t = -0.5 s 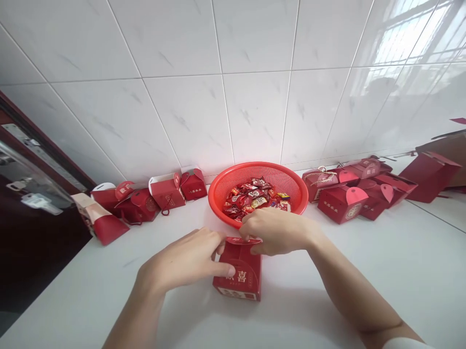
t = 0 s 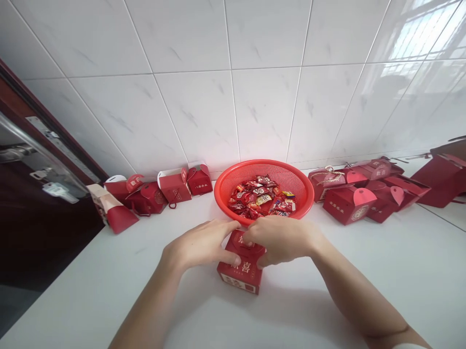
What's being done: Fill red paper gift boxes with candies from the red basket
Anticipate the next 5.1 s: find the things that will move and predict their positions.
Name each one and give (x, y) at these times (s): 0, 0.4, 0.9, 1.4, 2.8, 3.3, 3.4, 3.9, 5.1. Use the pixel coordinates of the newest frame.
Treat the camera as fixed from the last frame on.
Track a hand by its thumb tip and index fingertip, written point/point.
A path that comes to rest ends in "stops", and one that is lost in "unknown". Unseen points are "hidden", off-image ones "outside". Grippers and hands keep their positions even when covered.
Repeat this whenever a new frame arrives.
red gift box with double-happiness print: (242, 264) (243, 269) (241, 275) (241, 275) (261, 207) (253, 196) (252, 197) (252, 196) (260, 227)
left hand: (237, 260)/(234, 246) (242, 272)/(230, 252) (242, 278)/(220, 257) (240, 280)/(221, 259) (262, 235)/(257, 192) (260, 219)/(245, 188) (259, 218)/(244, 188) (258, 219)/(245, 188) (252, 219)/(253, 190)
right hand: (259, 264)/(264, 258) (250, 269)/(249, 251) (255, 279)/(243, 257) (250, 286)/(243, 261) (268, 235)/(257, 181) (264, 220)/(258, 154) (262, 219)/(256, 154) (266, 224)/(258, 155) (270, 227)/(250, 194)

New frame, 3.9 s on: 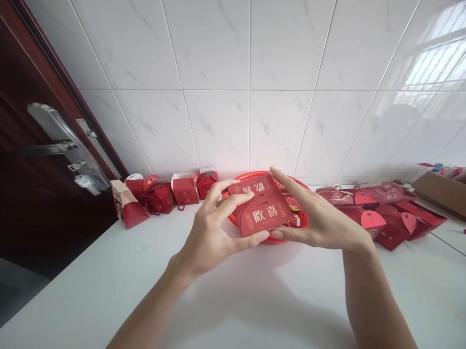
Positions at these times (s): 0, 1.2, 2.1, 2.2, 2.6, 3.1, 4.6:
red gift box with double-happiness print: (261, 207) (266, 237) (266, 240) (267, 241) (285, 255) (327, 277) (449, 245)
left hand: (265, 229)/(255, 198) (260, 228)/(262, 201) (259, 219)/(262, 204) (263, 224)/(265, 205) (308, 273)/(297, 227) (333, 325)/(331, 279) (300, 294)/(308, 295)
right hand: (271, 235)/(270, 169) (276, 238)/(258, 204) (275, 232)/(259, 202) (277, 235)/(262, 201) (277, 281)/(280, 233) (317, 284)/(311, 255) (440, 221)/(439, 225)

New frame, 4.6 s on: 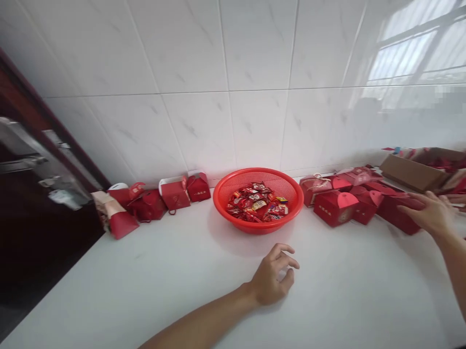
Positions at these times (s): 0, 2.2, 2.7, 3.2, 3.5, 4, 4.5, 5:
gift box with cartoon wedding couple: (114, 216) hidden hidden hidden (232, 263) (234, 279) (236, 281) (234, 277)

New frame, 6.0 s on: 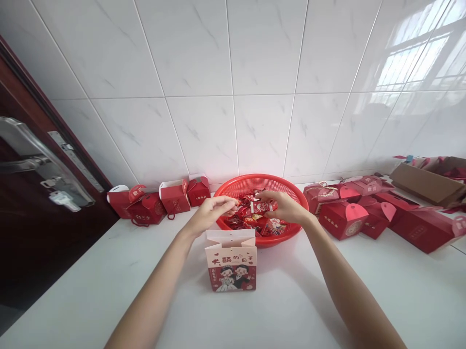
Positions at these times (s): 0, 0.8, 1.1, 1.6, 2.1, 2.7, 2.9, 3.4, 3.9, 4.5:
handful of red wrapped candies: (255, 203) (248, 201) (247, 202) (242, 200) (245, 202) (249, 203) (248, 201) (250, 203) (248, 203) (245, 199)
left hand: (239, 202)/(239, 205) (253, 208)/(253, 202) (252, 206)/(250, 202) (243, 193)/(239, 200) (244, 196)/(239, 202) (255, 206)/(252, 213) (247, 197)/(246, 206) (249, 201)/(243, 212) (246, 196)/(244, 208) (242, 191)/(242, 199)
right hand: (266, 216)/(253, 201) (249, 201)/(261, 204) (248, 205)/(255, 204) (273, 237)/(262, 232) (262, 214)/(258, 199) (250, 215)/(244, 194) (246, 207)/(252, 202) (250, 214)/(257, 212) (250, 212)/(254, 210) (258, 240)/(249, 229)

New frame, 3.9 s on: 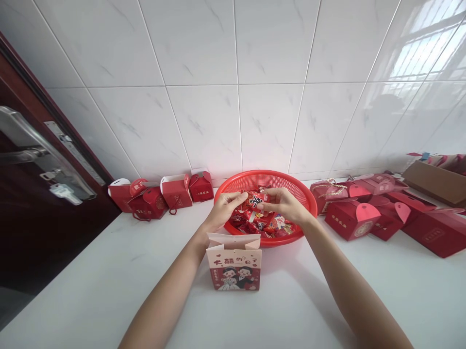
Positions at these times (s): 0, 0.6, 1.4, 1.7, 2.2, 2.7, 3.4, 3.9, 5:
left hand: (250, 193)/(247, 205) (246, 188)/(245, 196) (248, 189)/(246, 198) (248, 189)/(246, 199) (248, 190)/(245, 200) (248, 190)/(245, 200) (247, 190)/(245, 199) (247, 189)/(248, 195) (250, 194)/(254, 189)
right hand: (255, 210)/(258, 208) (261, 238)/(252, 227) (270, 237)/(269, 240) (273, 236)/(264, 234) (270, 240)/(266, 239) (274, 239)/(267, 240) (270, 213)/(268, 206) (275, 198)/(274, 190) (259, 191)/(265, 187)

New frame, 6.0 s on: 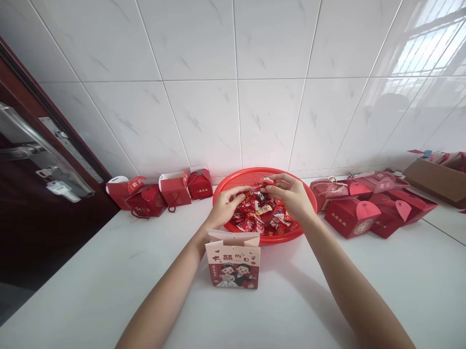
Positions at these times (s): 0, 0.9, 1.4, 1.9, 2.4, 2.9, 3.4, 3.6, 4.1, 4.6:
left hand: (249, 195)/(253, 188) (253, 196)/(253, 193) (249, 193)/(248, 192) (248, 193)/(248, 193) (247, 191)/(247, 191) (245, 192)/(245, 177) (242, 192)/(245, 180) (237, 190)/(244, 184) (239, 191)/(245, 189) (239, 191)/(246, 189)
right hand: (264, 186)/(269, 180) (263, 189)/(267, 180) (262, 187)/(263, 185) (257, 190)/(259, 188) (253, 192)/(255, 194) (258, 186)/(262, 190) (257, 194)/(264, 194) (264, 196)/(269, 197) (268, 229)/(265, 229) (266, 221)/(264, 216)

